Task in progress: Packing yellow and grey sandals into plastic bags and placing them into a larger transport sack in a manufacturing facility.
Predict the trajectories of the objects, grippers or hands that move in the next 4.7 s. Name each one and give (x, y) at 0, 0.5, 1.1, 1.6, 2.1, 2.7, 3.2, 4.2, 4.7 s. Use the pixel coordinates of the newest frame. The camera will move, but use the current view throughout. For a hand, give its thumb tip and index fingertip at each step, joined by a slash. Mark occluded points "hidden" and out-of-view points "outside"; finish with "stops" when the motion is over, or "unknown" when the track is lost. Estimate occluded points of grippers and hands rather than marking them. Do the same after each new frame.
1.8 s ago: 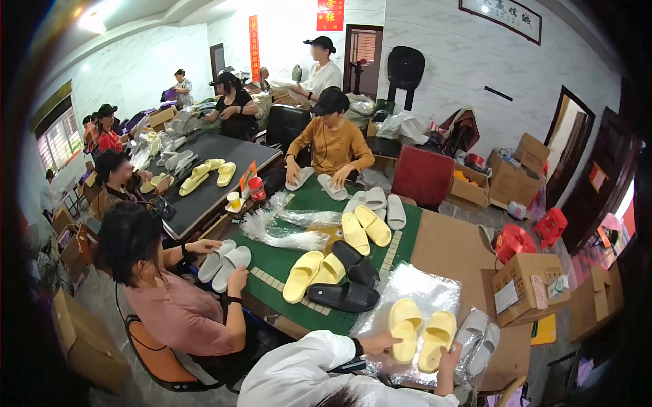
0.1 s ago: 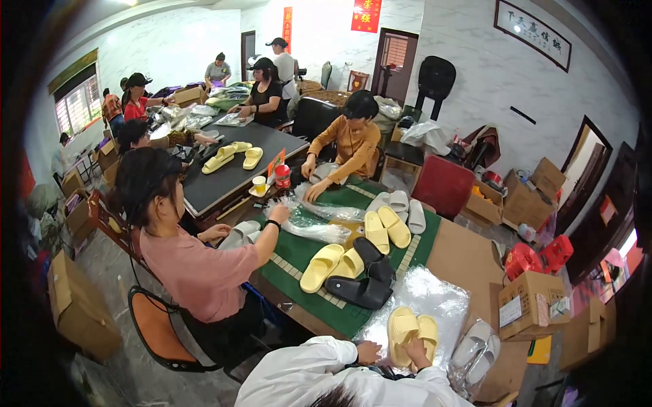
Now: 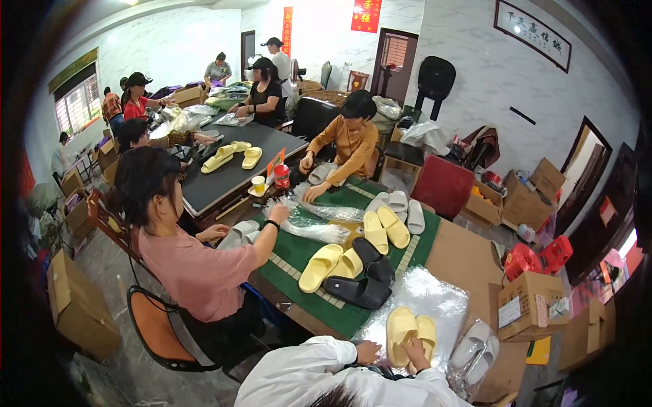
yellow sandal: (400, 335) (419, 333) (435, 348) (442, 360) (437, 356) (417, 359) (421, 364) (435, 337) (450, 321)
yellow sandal: (424, 339) (437, 344) (446, 355) (454, 357) (449, 354) (435, 356) (445, 366) (458, 353) (476, 328)
clear plastic bag: (426, 305) (426, 305) (426, 305) (426, 305) (420, 313) (424, 307) (421, 315) (459, 322) (472, 323)
left hand: (369, 362)/(374, 357) (379, 360)/(388, 357) (383, 360)/(396, 353) (391, 358)/(401, 346) (394, 341)/(397, 337) (413, 335)/(413, 333) (419, 331)/(418, 332) (423, 365)/(443, 361) (433, 383)/(450, 381)
right hand: (399, 346)/(411, 335) (416, 349)/(430, 339) (436, 365)/(445, 351) (444, 374)/(448, 367) (443, 372)/(443, 364) (428, 375)/(429, 371) (431, 375)/(434, 372) (424, 368)/(436, 359) (439, 335)/(447, 326)

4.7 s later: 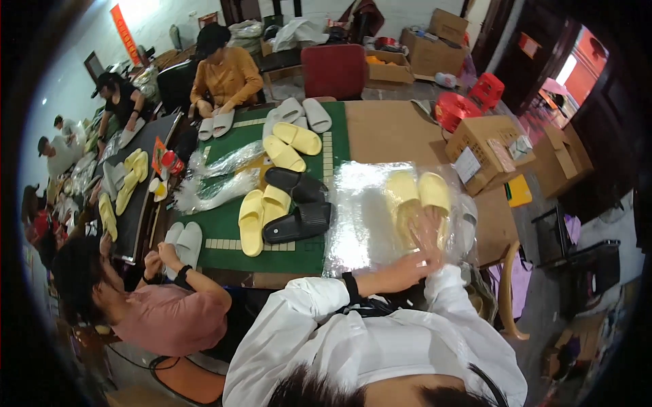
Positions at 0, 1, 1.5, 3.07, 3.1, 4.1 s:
yellow sandal: (403, 206) (388, 221) (414, 217) stops
yellow sandal: (435, 203) (415, 231) (442, 211) stops
clear plastic bag: (423, 216) (413, 227) (451, 219) (440, 222) stops
black sandal: (297, 223) (297, 223) (297, 224) (286, 177) (286, 176) (364, 197)
black sandal: (296, 185) (296, 185) (296, 185) (290, 159) (291, 158) (343, 188)
left hand: (423, 280)/(440, 270) (393, 252)/(401, 233) (313, 238)/(306, 225) (264, 189)/(255, 180) (265, 187)/(256, 178) (361, 207)/(341, 201)
right hand: (401, 223)/(404, 210) (447, 204)/(443, 202) (476, 212)/(478, 207) (366, 260)/(372, 239) (364, 260)/(371, 239) (356, 264)/(355, 256)

